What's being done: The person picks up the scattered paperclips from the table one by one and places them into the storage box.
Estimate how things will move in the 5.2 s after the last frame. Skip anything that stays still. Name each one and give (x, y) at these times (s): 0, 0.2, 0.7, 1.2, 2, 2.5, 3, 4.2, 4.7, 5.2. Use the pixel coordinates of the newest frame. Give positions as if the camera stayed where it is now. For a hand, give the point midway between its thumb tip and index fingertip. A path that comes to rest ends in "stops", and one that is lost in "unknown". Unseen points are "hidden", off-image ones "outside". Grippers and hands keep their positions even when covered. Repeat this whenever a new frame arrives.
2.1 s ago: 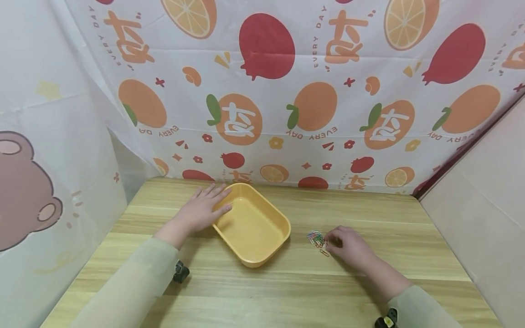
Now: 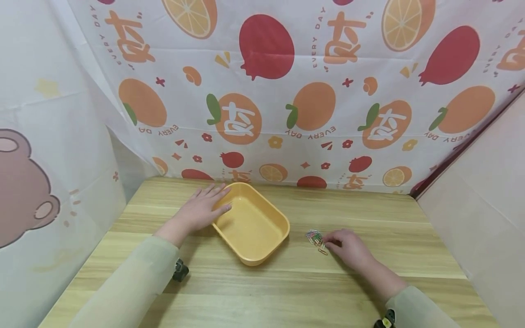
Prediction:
red paperclip: (322, 244) (322, 244) (322, 243) (322, 243) (320, 237) (306, 224) (276, 221) (251, 238) stops
right hand: (311, 244) (311, 245) (312, 247) (313, 248) (309, 240) (294, 228) (264, 224) (238, 242) (237, 241) (237, 234)

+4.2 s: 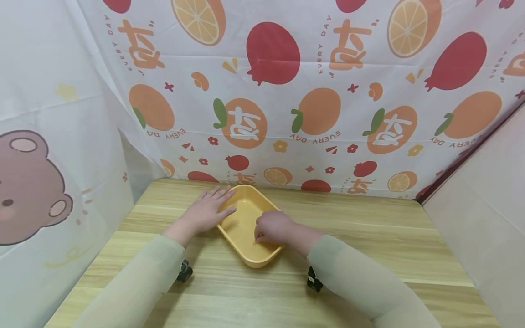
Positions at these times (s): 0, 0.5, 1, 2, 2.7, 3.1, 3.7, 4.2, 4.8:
right hand: (242, 245) (241, 244) (242, 236) (272, 228) (305, 243) (312, 247) stops

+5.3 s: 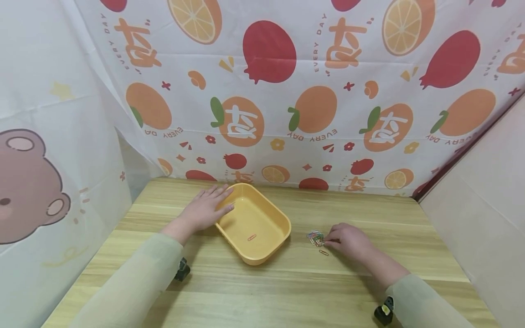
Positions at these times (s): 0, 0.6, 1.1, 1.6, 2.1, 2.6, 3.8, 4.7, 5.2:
pale paperclip: (322, 242) (320, 235) (308, 229) (291, 220) (271, 224) (262, 233) (256, 235) stops
right hand: (311, 245) (310, 239) (298, 232) (278, 223) (259, 226) (250, 236) (243, 237) (260, 226) (296, 233)

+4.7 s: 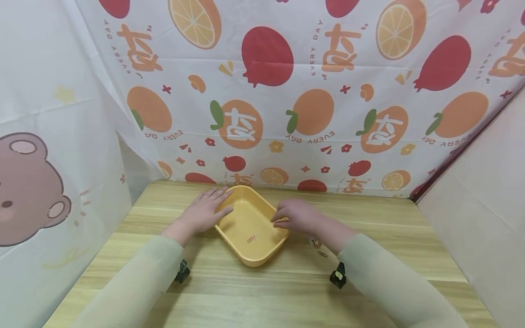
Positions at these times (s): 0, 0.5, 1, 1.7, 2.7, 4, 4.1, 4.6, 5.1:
dark paperclip: (322, 253) (322, 253) (322, 253) (323, 254) (322, 252) (319, 245) (318, 242) (312, 227) (295, 222)
right hand: (259, 226) (294, 233) (310, 247) (309, 256) (309, 257) (308, 247) (307, 244) (300, 227) (283, 224)

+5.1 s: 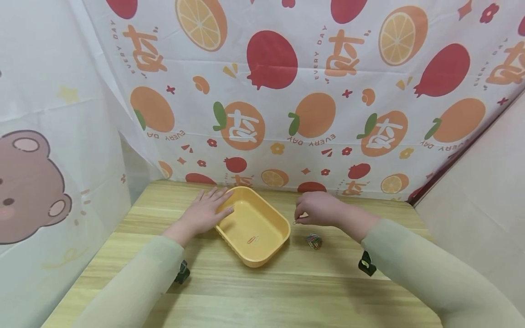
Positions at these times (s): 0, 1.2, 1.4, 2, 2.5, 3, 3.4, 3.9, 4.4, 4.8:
dark paperclip: (296, 223) (258, 238) stops
right hand: (284, 225) (249, 240) (246, 241) (245, 241) (247, 237) (253, 228) (276, 229) (305, 239) (309, 239) (305, 236)

